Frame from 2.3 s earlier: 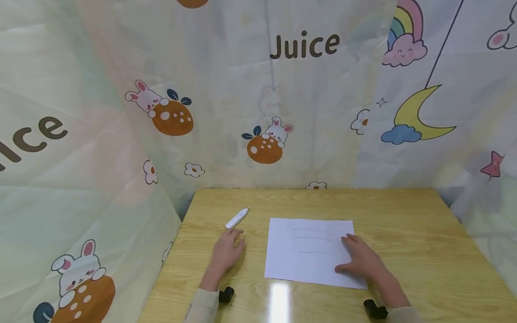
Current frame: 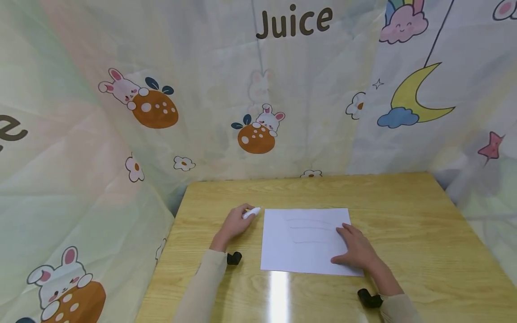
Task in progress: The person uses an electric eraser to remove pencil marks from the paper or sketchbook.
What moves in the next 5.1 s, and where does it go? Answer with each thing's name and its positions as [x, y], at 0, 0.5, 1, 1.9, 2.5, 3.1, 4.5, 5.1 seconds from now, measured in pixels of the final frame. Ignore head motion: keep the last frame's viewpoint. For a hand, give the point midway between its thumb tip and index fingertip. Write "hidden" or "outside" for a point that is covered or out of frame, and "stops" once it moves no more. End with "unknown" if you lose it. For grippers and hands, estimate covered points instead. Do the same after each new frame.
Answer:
white electric eraser: [253, 213] [264, 215] [273, 216] [276, 218] stops

